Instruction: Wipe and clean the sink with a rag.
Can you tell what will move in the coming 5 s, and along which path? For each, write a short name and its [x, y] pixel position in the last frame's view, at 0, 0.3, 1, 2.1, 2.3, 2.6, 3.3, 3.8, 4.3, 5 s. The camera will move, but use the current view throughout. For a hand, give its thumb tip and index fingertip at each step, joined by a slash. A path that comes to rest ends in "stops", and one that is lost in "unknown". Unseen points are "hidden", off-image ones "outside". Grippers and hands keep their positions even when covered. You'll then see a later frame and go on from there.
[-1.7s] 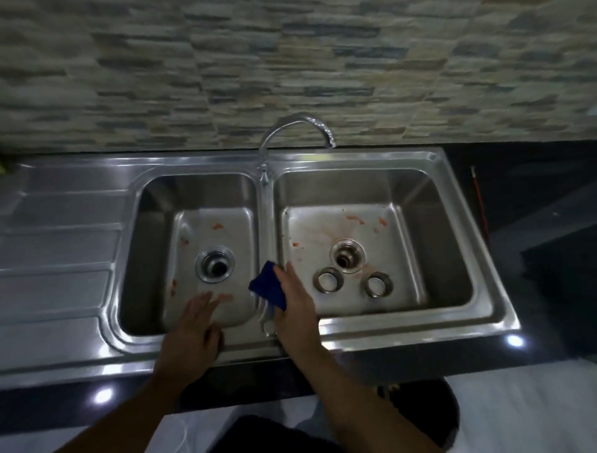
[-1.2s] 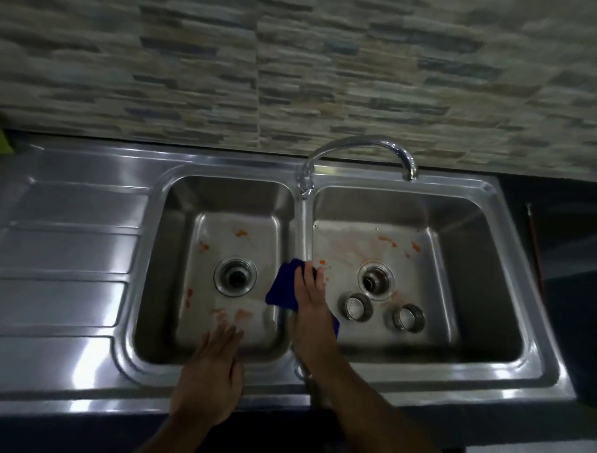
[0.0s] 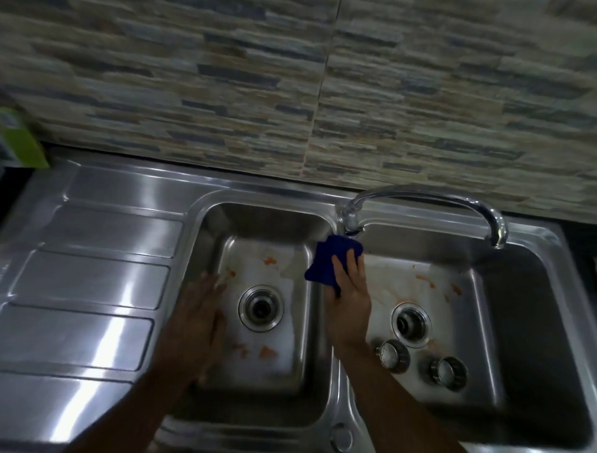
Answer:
blue rag: [332, 261] [334, 256] [231, 177] [273, 207] [209, 216] [151, 356] [266, 432] [299, 275] [276, 266] [236, 283]
left hand: [220, 312]/[221, 286] [191, 277]/[189, 255] [191, 277]/[190, 251] [174, 289]/[173, 262] [119, 336]/[121, 298] [104, 352]/[108, 313] [167, 306]/[171, 272] [180, 263]/[189, 236] stops
right hand: [330, 283]/[338, 259] [326, 266]/[336, 241] [235, 197]/[235, 168] [274, 232]/[258, 193] [217, 247]/[194, 210] [178, 391]/[148, 356] outside/[253, 431] [299, 285]/[305, 265] [253, 266]/[269, 248] [221, 307]/[219, 276]

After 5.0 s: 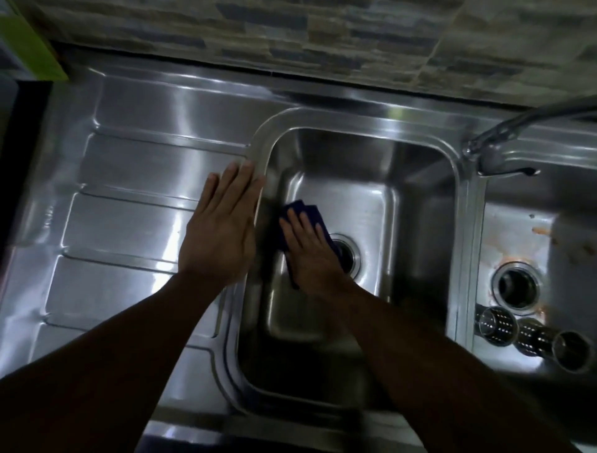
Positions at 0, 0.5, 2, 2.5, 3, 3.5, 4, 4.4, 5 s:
blue rag: [304, 232] [348, 320] [347, 276] [359, 332] [487, 386] [488, 284] [484, 302] [488, 188] [572, 180]
left hand: [252, 211]/[256, 174] [249, 212]/[254, 174] [249, 217]/[257, 177] [275, 227]/[262, 180] [423, 398]/[408, 349] [446, 400]/[427, 363] [440, 398]/[423, 350] [462, 281]/[438, 240] [485, 269]/[494, 227]
right hand: [289, 258]/[284, 223] [344, 334]/[331, 318] [358, 303]/[341, 265] [361, 353]/[351, 311] [476, 418]/[495, 359] [477, 301]/[498, 258] [475, 324]/[488, 283] [486, 233]/[491, 179] [593, 201]/[578, 151]

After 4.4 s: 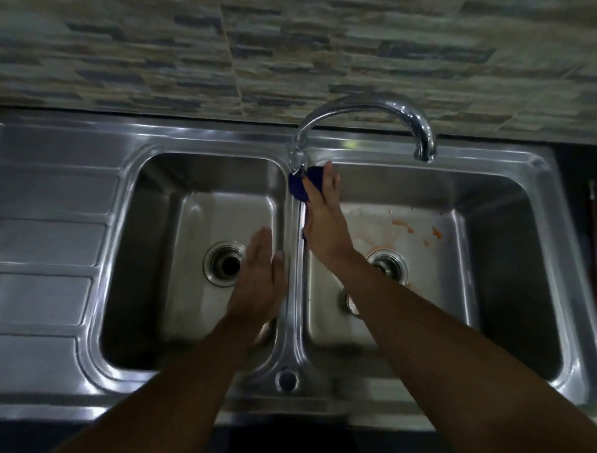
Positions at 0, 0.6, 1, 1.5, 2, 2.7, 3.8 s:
blue rag: [307, 185] [367, 174] [447, 162] [409, 162] [521, 227] [492, 375] [422, 264]
left hand: [279, 253]/[267, 225] [311, 245]/[312, 212] [321, 237]/[313, 209] [317, 239]/[312, 211] [313, 241]/[313, 222] [307, 343]/[304, 303] [314, 233]/[312, 203]
right hand: [317, 219]/[306, 178] [384, 187]/[364, 153] [436, 194]/[456, 156] [422, 195]/[410, 159] [519, 254]/[537, 210] [511, 398]/[494, 363] [436, 268]/[433, 244]

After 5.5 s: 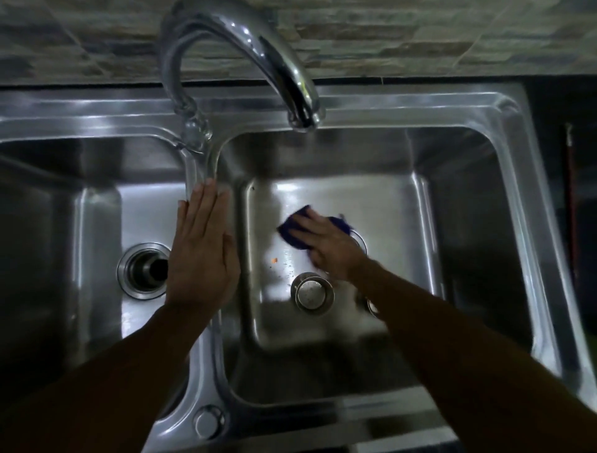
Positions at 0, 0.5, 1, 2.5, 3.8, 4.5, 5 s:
blue rag: [306, 229] [348, 198] [266, 239] [407, 232] [397, 321] [431, 299] [429, 307]
metal drain strainer basket: [373, 304] [373, 304] [373, 304] [385, 277] [359, 331] [409, 290] [392, 201]
left hand: [223, 228]/[220, 190] [222, 229]/[221, 190] [224, 227]/[221, 191] [399, 314]/[402, 274] [386, 353]/[350, 304] [425, 281]/[406, 281] [412, 214]/[390, 197]
right hand: [317, 247]/[297, 227] [333, 212]/[344, 184] [258, 268]/[247, 225] [414, 254]/[401, 218] [415, 331]/[397, 319] [433, 267]/[421, 255] [429, 321]/[424, 288]

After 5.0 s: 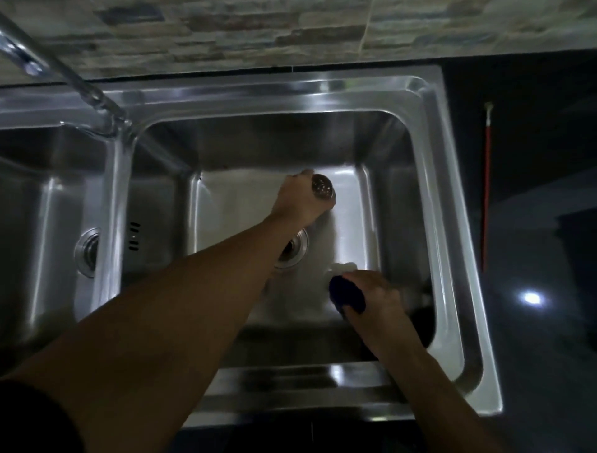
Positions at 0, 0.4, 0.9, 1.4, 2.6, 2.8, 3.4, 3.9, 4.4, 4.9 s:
blue rag: [346, 293] [342, 296] [322, 295] [249, 262] [279, 297] [283, 293] [284, 293] [298, 275] [243, 252] [288, 301]
metal drain strainer basket: [244, 280] [248, 280] [251, 280] [231, 257] [242, 197] [250, 191] stops
left hand: [336, 200]/[319, 185] [346, 204]/[326, 164] [269, 292]/[250, 256] [219, 242]/[248, 246] [254, 212]/[233, 179] [262, 207]/[238, 170] [199, 204]/[190, 176] [159, 242]/[147, 203] [153, 238]/[154, 209] [144, 235]/[152, 211]
right hand: [344, 307]/[343, 274] [342, 313]/[341, 276] [326, 310]/[316, 273] [257, 280]/[255, 239] [292, 317]/[285, 283] [293, 313]/[290, 281] [293, 313]/[292, 281] [297, 281]/[305, 256] [227, 272]/[235, 240] [306, 314]/[268, 309]

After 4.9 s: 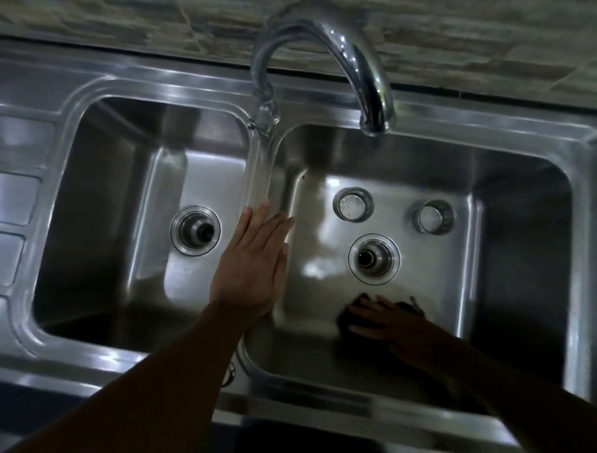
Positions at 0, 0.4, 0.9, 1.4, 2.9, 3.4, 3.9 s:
blue rag: [373, 319] [396, 321] [317, 294] [443, 305] outside outside outside
left hand: [283, 243]/[288, 217] [283, 244]/[286, 218] [280, 245]/[285, 217] [280, 248]/[285, 222] outside outside outside
right hand: [389, 337]/[352, 324] [418, 347]/[375, 318] [305, 310]/[285, 298] [451, 333]/[432, 298] outside outside outside

